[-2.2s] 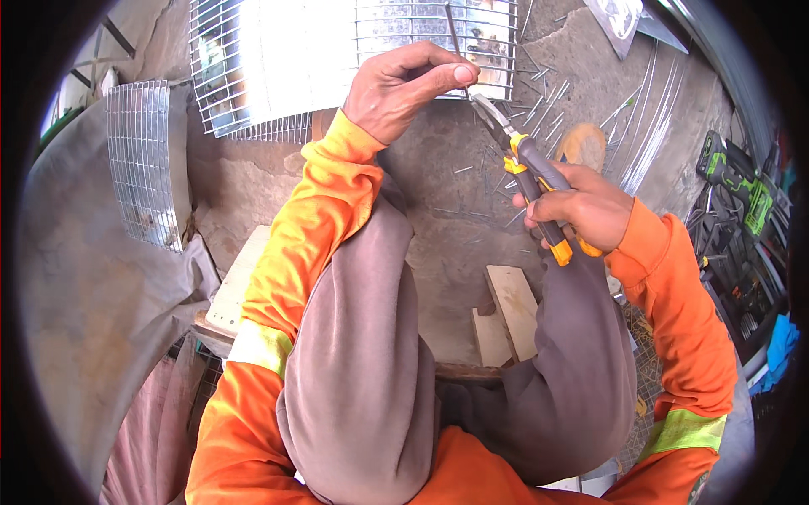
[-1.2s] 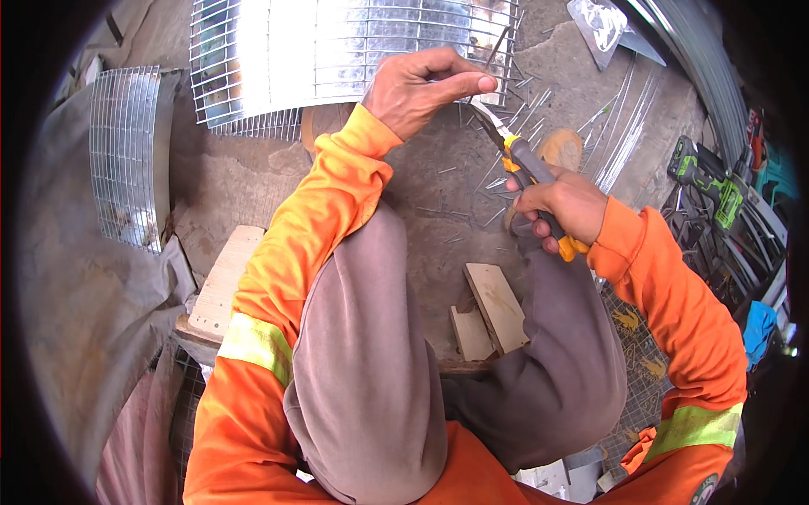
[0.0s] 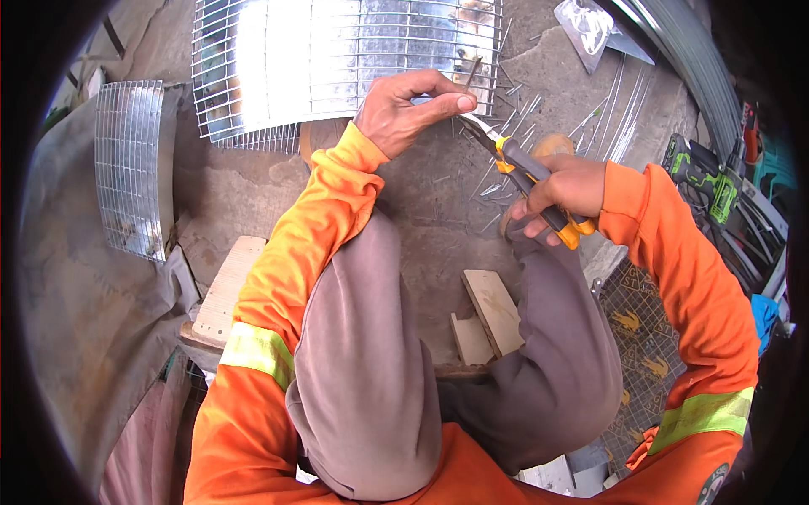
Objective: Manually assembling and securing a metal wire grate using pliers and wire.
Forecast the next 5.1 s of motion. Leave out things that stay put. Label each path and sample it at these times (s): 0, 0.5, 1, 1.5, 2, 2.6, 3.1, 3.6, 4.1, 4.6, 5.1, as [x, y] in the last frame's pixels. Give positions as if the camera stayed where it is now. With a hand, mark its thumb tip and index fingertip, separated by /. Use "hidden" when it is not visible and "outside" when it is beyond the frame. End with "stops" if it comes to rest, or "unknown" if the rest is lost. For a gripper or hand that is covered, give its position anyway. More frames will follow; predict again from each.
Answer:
pliers with yellow and grey handles: [508, 155] [514, 144] [509, 145] [503, 156] [493, 160] [487, 157] [529, 151] [535, 160] [535, 160] [516, 160] [510, 179]
short straight metal wire: [466, 88] [459, 88] [456, 93] [453, 77] [453, 65] [437, 68] [387, 68] [376, 59] [386, 63] [415, 60] [427, 68]
left hand: [464, 103]/[459, 104] [456, 103]/[455, 104] [453, 104]/[456, 106] [453, 86]/[455, 90] [460, 69]/[457, 75] [447, 72]/[443, 78] [381, 35]/[378, 43] [375, 30]/[369, 24] [381, 37]/[376, 22] [420, 64]/[419, 62] [435, 76]/[434, 82]
right hand: [526, 206]/[513, 184] [521, 181]/[524, 179] [518, 181]/[537, 183] [503, 186]/[508, 183] [491, 181]/[495, 178] [487, 187]/[490, 168] [516, 167]/[507, 165] [527, 171]/[510, 166] [529, 171]/[510, 166] [524, 204]/[524, 178] [516, 218]/[521, 224]

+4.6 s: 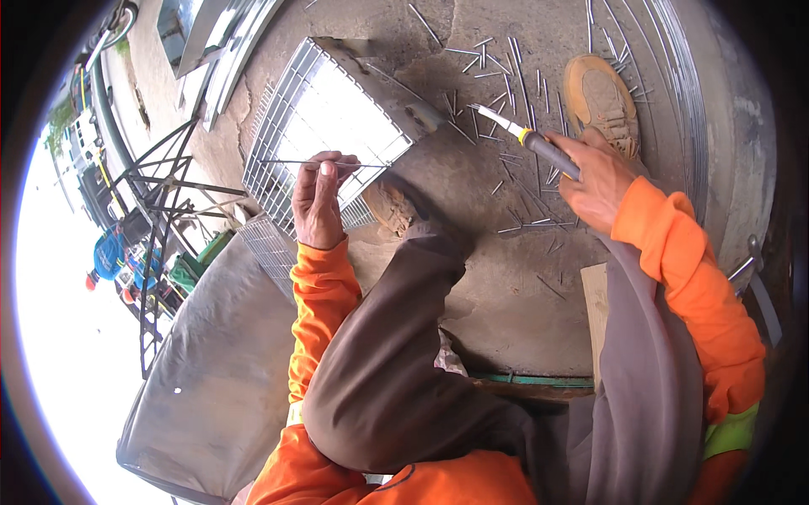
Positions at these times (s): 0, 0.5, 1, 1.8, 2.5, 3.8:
pliers with yellow and grey handles: [526, 136] [483, 182] [449, 198] [455, 195] [490, 180] [515, 182]
short straight metal wire: [324, 163] [341, 154] [343, 132] [347, 132] [346, 131] [377, 137]
left hand: [324, 166]/[335, 154] [343, 160]/[358, 155] [342, 144]/[363, 134] [345, 143]/[365, 129] [344, 141]/[366, 141] [345, 125]/[370, 125]
right hand: [563, 184]/[557, 147] [493, 229]/[526, 226] [451, 238]/[483, 240] [456, 239]/[489, 231] [489, 220]/[523, 216] [526, 229]/[545, 216]

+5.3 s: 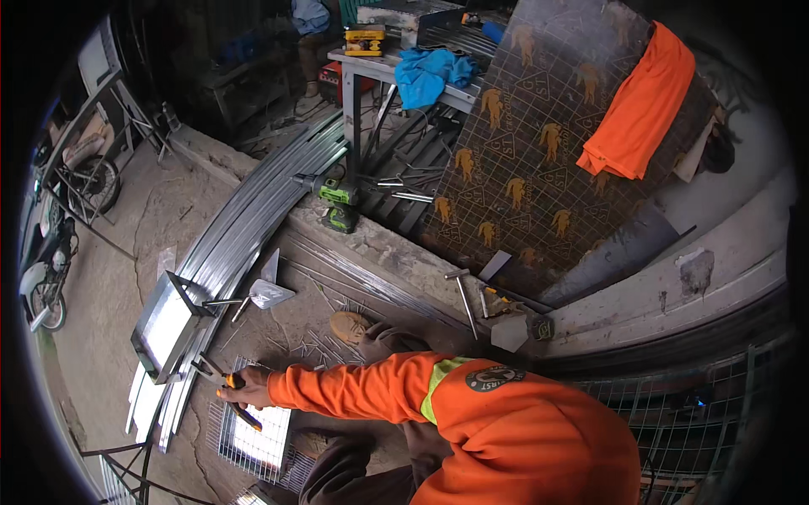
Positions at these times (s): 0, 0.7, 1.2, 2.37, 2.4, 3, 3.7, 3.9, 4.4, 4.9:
pliers with yellow and grey handles: [231, 381] [229, 390] [225, 399] [518, 313] [533, 316] [539, 330] [504, 357] [499, 341] [524, 341] hidden
left hand: [178, 478]/[178, 450] [187, 463]/[198, 439] [175, 480]/[190, 462] [265, 383]/[279, 397] [275, 381]/[287, 395] [286, 369]/[293, 383] [292, 354]/[297, 366] [287, 361]/[293, 374] [332, 369]/[325, 370] [334, 374]/[326, 372]
right hand: [222, 394]/[243, 401] [222, 401]/[243, 406] [222, 411]/[236, 413] [505, 314]/[506, 319] [523, 318]/[522, 326] [521, 328]/[519, 314] [489, 361]/[498, 351] [487, 348]/[488, 350] [520, 349]/[526, 339] [502, 352]/[507, 336]

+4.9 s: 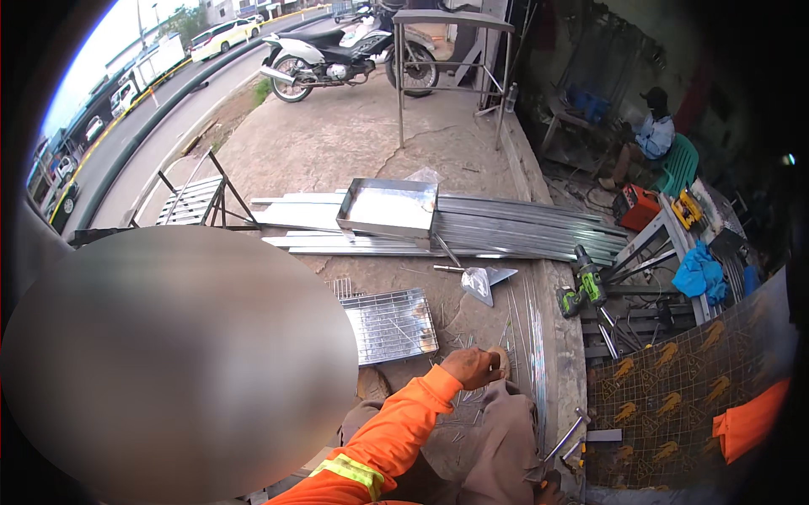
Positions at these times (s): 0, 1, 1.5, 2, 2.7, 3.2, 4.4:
left hand: [502, 375]/[492, 368] [483, 383]/[473, 375] [506, 376]/[495, 368] [501, 383]/[490, 374] [507, 386]/[499, 376] [491, 379]/[484, 370] [495, 370]/[499, 363]
right hand: [540, 487]/[554, 483] [531, 490]/[552, 482] [539, 486]/[551, 480] [543, 486]/[551, 481] [574, 450]/[576, 448] [503, 364]/[503, 359] [487, 282]/[495, 274]

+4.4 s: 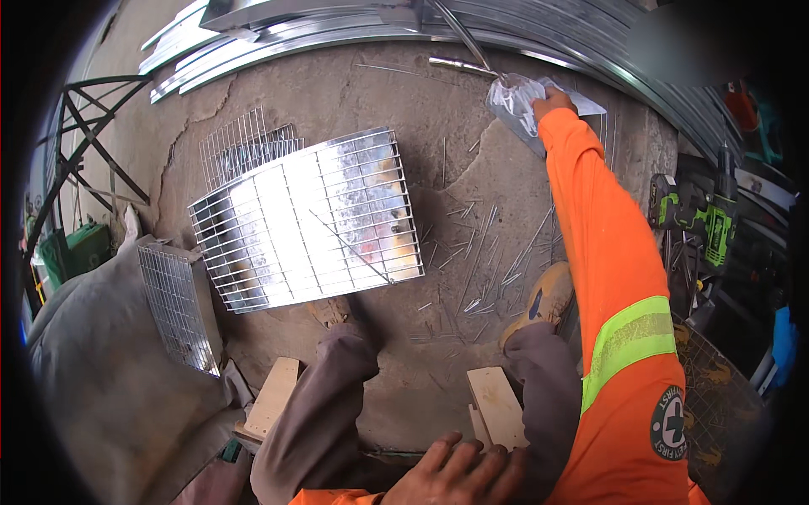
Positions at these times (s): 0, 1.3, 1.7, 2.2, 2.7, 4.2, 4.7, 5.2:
pair of metal trowels: [521, 101] [574, 295] outside [210, 396] [189, 351] [161, 344] stops
left hand: [503, 493]/[520, 458] [552, 430]/[547, 409] outside/[540, 456] [221, 385]/[232, 370] [190, 344]/[195, 337] [305, 366]/[303, 356] [135, 362]/[143, 333] [415, 375]/[406, 358]
right hand: [530, 100]/[547, 88] [588, 223]/[594, 210] outside/[630, 434] [518, 465]/[526, 434] [500, 447]/[517, 431] [458, 450]/[469, 427] [454, 477]/[463, 456] [442, 465]/[451, 444]

